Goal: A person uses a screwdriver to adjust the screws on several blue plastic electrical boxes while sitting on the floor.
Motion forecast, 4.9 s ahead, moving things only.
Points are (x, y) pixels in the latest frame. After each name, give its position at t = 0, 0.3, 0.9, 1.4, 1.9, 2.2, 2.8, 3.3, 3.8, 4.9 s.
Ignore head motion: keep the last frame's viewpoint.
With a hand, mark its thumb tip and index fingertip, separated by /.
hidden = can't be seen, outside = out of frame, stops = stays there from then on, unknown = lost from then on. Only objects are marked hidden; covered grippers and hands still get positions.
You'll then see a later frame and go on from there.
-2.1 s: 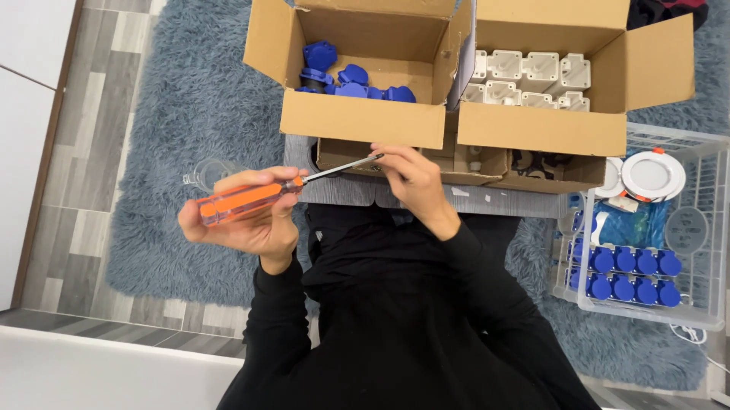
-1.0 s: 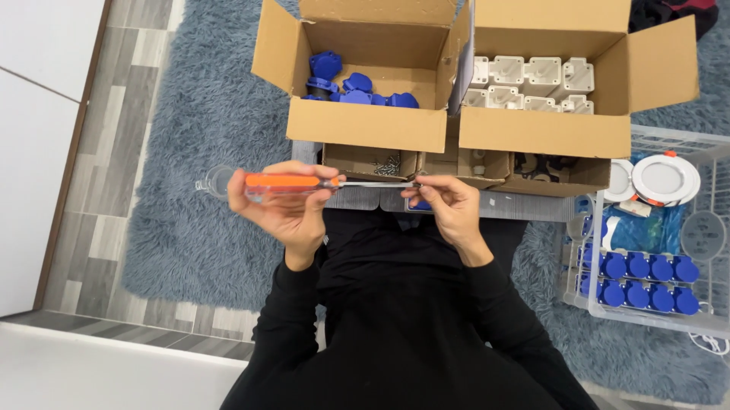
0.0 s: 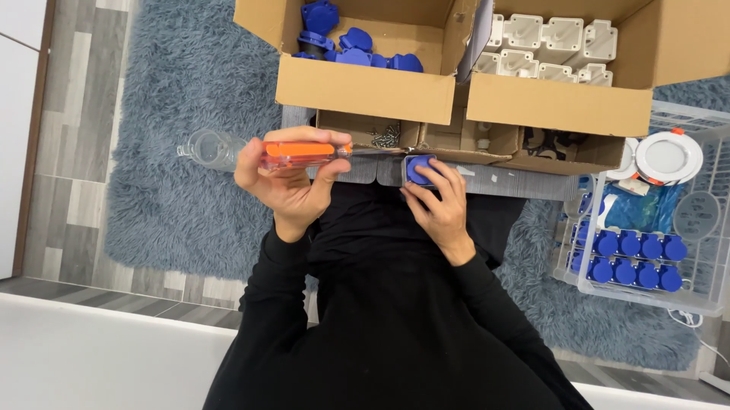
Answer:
orange-handled screwdriver: (323, 151) (339, 139) (388, 127) (418, 131) (417, 134) (417, 134) (417, 134) (421, 139) stops
left hand: (346, 162)/(255, 137) (368, 157)/(294, 117) (413, 146)/(386, 97) (423, 126)/(448, 97) (424, 133)/(449, 101) (414, 124)/(446, 97) (434, 145)/(446, 105) (426, 144)/(450, 114) (419, 133)/(455, 108) (437, 156)/(451, 119)
right hand: (401, 184)/(405, 184) (405, 182)/(414, 188) (406, 183)/(420, 192) (403, 181)/(411, 186) stops

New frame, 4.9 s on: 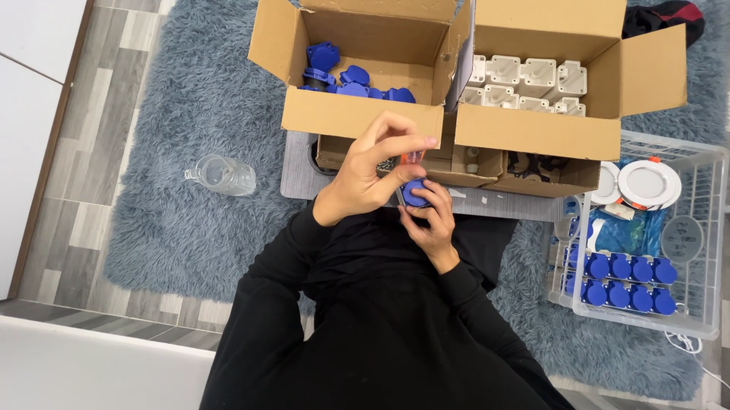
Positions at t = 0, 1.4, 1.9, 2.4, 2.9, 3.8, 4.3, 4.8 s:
left hand: (424, 169)/(435, 138) (411, 162)/(436, 141) (400, 157)/(432, 138) (411, 165)/(434, 145) (419, 179)/(431, 141) (409, 164)/(432, 139) (413, 169)/(429, 138) (421, 183)/(427, 141)

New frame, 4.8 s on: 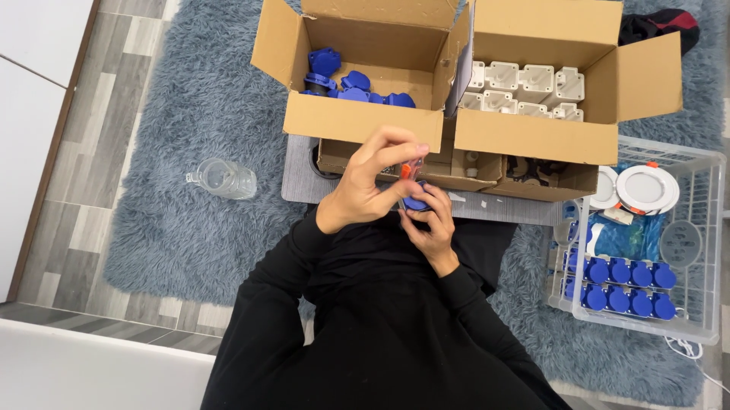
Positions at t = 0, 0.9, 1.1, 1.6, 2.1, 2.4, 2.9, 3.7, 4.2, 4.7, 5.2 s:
orange-handled screwdriver: (409, 170) (408, 168) (410, 164) (408, 166) (410, 163) (413, 157) (409, 165) (415, 267) (410, 263) hidden hidden
white electrical socket box with blue cap: (415, 198) (415, 197) (415, 197) (413, 196) (414, 196) (413, 196) (415, 196) (417, 196) (420, 197) (435, 217) (424, 221)
left hand: (422, 186)/(428, 146) (420, 184)/(426, 144) (415, 172)/(426, 140) (405, 165)/(425, 142) (415, 172)/(425, 137) (419, 170)/(422, 127) (423, 182)/(415, 136) (409, 259)/(424, 263) (401, 260)/(416, 267) (403, 244)/(416, 226) (409, 230)/(419, 191)
right hand: (400, 208)/(408, 211) (399, 207)/(407, 211) (399, 208)/(406, 210) (400, 207)/(407, 211) (398, 207)/(406, 210) (398, 206)/(406, 209) (398, 207)/(408, 210) (403, 212)/(426, 192) (405, 208)/(434, 183) (427, 232)/(461, 201) (418, 244)/(450, 200)

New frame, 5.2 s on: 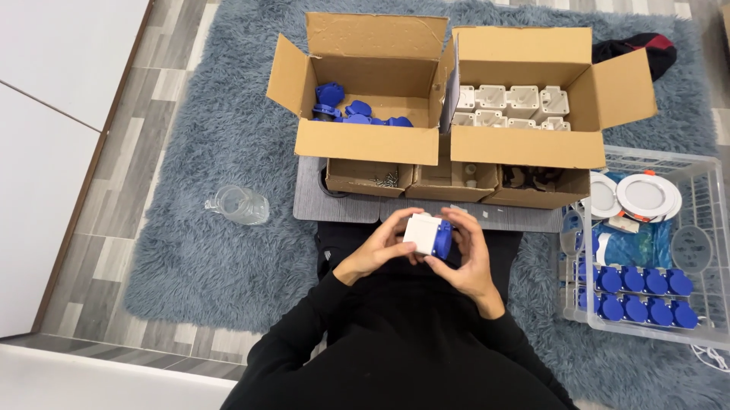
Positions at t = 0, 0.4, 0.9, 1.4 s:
right hand: (423, 257)/(450, 214) (426, 249)/(439, 216) (428, 249)/(439, 210) (429, 254)/(436, 220)

